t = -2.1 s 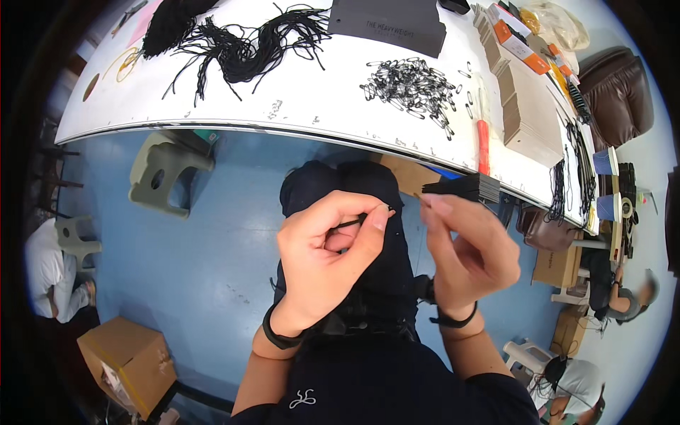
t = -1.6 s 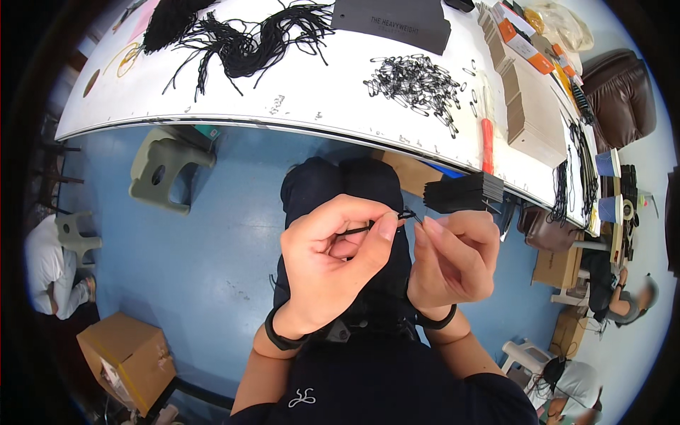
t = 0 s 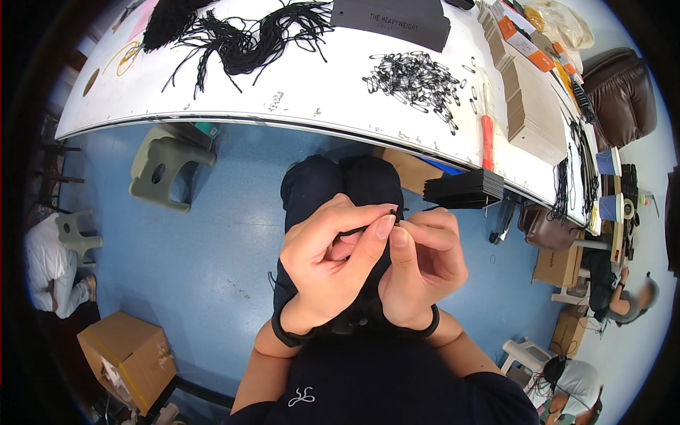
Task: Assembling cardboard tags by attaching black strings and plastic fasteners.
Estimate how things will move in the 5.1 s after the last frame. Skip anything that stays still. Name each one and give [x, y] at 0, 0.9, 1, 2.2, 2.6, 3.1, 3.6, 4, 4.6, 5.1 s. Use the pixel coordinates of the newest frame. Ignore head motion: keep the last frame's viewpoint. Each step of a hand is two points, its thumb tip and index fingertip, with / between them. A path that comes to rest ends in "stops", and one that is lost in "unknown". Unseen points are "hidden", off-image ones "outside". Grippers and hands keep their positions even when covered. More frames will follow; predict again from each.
black string: [357, 229] [350, 226] [349, 228] [321, 223] [350, 245] [345, 255] [378, 236] [345, 239] [352, 232] [340, 233]
black safety pin: [397, 217] [390, 225] [389, 225] [361, 197] [379, 245] [381, 246] [381, 241] [379, 225] [383, 224] [373, 227]
left hand: [387, 220]/[382, 206] [384, 225]/[380, 212] [382, 225]/[377, 212] [353, 207]/[363, 201] [366, 245]/[375, 242] [376, 256]/[373, 255] [371, 234]/[378, 238] [371, 228]/[373, 227] [373, 227]/[366, 220] [364, 222]/[360, 215]
right hand: [382, 231]/[400, 224] [378, 234]/[397, 227] [376, 237]/[394, 228] [380, 229]/[379, 223] [380, 249]/[384, 243] [383, 248]/[387, 241] [384, 236]/[385, 227] [379, 235]/[383, 219] [385, 226]/[390, 219] [372, 236]/[383, 219]

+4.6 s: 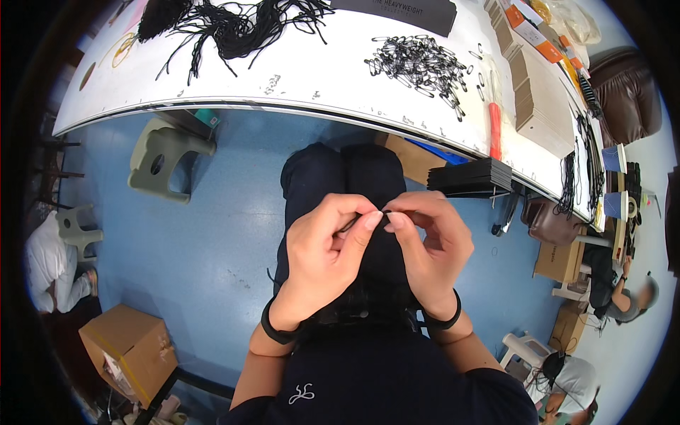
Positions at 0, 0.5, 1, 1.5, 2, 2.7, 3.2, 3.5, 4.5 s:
black string: [353, 222] [340, 222] [381, 210] [385, 211] [354, 220] [372, 227] [387, 231] [388, 240] [582, 222]
black safety pin: [385, 214] [374, 217] [377, 208] [379, 201] [382, 206] [376, 229] [378, 233] [377, 238] hidden
left hand: [374, 216]/[367, 210] [365, 211]/[361, 204] [359, 216]/[362, 209] [370, 208]/[379, 225] [377, 213]/[384, 203] [368, 232]/[367, 225] [367, 229]/[371, 230] [372, 234]/[373, 235] [440, 270]/[458, 230]
right hand: [387, 215]/[393, 209] [373, 226]/[385, 208] [399, 210]/[407, 203] [394, 218]/[399, 207] [396, 216]/[403, 208] [393, 218]/[400, 215] [376, 238]/[384, 200] [375, 243]/[373, 224] [595, 197]/[592, 208]

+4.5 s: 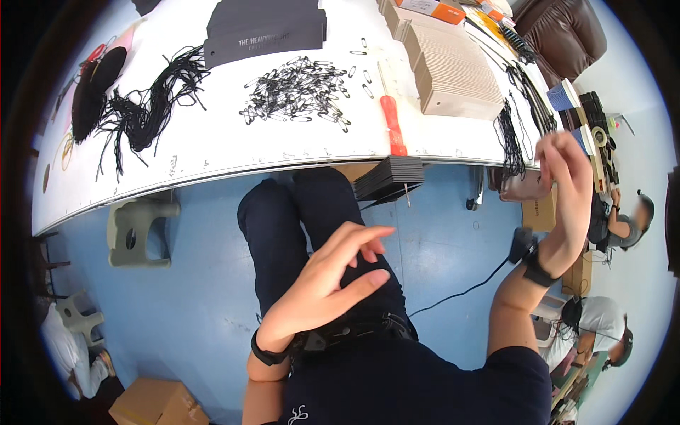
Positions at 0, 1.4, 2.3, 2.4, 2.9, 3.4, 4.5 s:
black string: [534, 175] [502, 141] stops
black string: hidden [147, 126] [128, 115] [112, 110] [71, 131] [74, 173] [278, 222]
loose bundle of black strings: [147, 112] [156, 106] [165, 128] [161, 131] [160, 136] stops
left hand: [384, 277]/[392, 233] [149, 142]/[143, 134] [114, 109]/[119, 110] [94, 103]/[104, 101] unknown
right hand: [541, 145]/[541, 157] [365, 223]/[353, 199] [322, 247]/[305, 218] [322, 247]/[305, 218] [302, 261]/[283, 182] [164, 204]/[159, 101] [291, 212]/[258, 194]

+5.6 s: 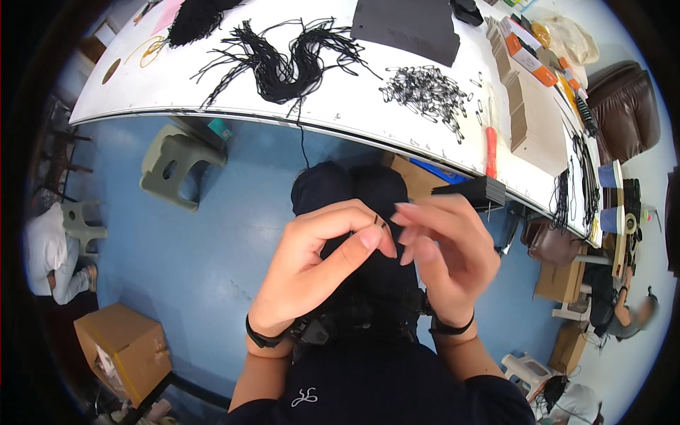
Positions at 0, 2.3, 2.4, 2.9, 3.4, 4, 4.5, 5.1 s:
black string: [372, 224] [371, 194] [373, 193] [399, 194] [412, 204] [389, 220] [383, 215] [383, 205]
black safety pin: hidden hidden [435, 191] [416, 189] [406, 203] [411, 208] [403, 206] hidden
left hand: [379, 231]/[384, 246] [387, 191]/[392, 176] [388, 193]/[392, 176] [398, 200]/[404, 183] [394, 209]/[397, 201] [401, 218]/[404, 206] [400, 215]/[401, 206] [363, 211]/[356, 224]
right hand: [407, 244]/[401, 208] [483, 154]/[490, 151] [442, 191]/[455, 183] [419, 205]/[432, 194] [426, 211]/[436, 193] [426, 211]/[427, 197] [420, 219]/[422, 191] [417, 209]/[422, 201]

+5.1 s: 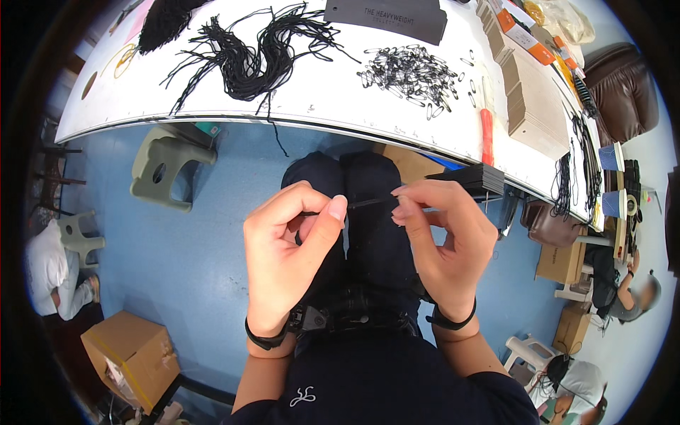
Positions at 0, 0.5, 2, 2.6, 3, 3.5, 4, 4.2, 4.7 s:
black string: [367, 202] [361, 221] [375, 221] [375, 220] [381, 223] [381, 217] [376, 220] [379, 221] [378, 227]
left hand: [345, 210]/[338, 225] [369, 218]/[380, 219] [369, 219]/[372, 222] [368, 220]/[373, 219] [374, 219]/[371, 215] [379, 220]/[372, 212] [365, 210]/[367, 205] [367, 213]/[369, 208] [370, 223]/[372, 217]
right hand: [404, 204]/[409, 195] [382, 248]/[378, 234] [377, 222]/[385, 212] [378, 234]/[382, 216] [385, 223]/[390, 213] [388, 220]/[392, 211] [378, 231]/[389, 215] [375, 234]/[387, 212] [381, 233]/[387, 219]

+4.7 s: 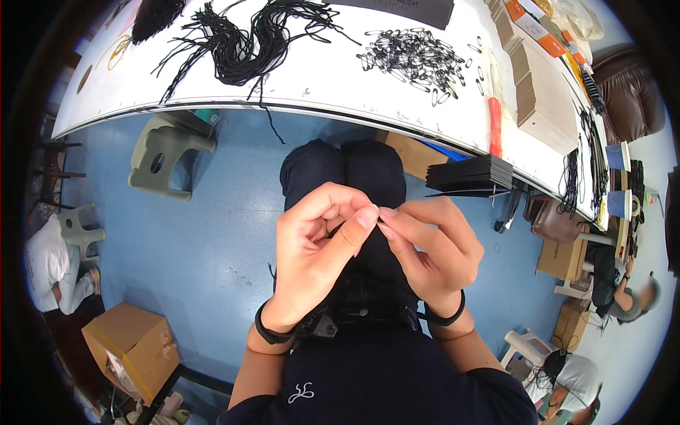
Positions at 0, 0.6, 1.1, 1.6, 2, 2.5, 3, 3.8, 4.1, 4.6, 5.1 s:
black string: [378, 219] [352, 221] [352, 216] [380, 204] [379, 207] [349, 217] [353, 214] [370, 211] [364, 209] [348, 235] [511, 274]
black safety pin: hidden hidden hidden [379, 199] [385, 206] [389, 204] [382, 201] [355, 197] [361, 200] hidden hidden
left hand: [369, 215]/[372, 209] [374, 220]/[377, 203] [375, 210]/[374, 196] [368, 192]/[387, 219] [376, 203]/[384, 210] [376, 207]/[377, 196] [367, 208]/[369, 195] [357, 213]/[360, 196] [353, 204]/[363, 185] [338, 219]/[351, 190] [407, 280]/[418, 202]
right hand: [382, 225]/[388, 211] [390, 216]/[400, 206] [392, 212]/[401, 203] [393, 211]/[398, 199] [392, 213]/[395, 199] [397, 207]/[402, 202] [383, 215]/[395, 192] [366, 218]/[380, 192] [361, 217]/[368, 187] [356, 239]/[361, 228] [560, 274]/[564, 272]

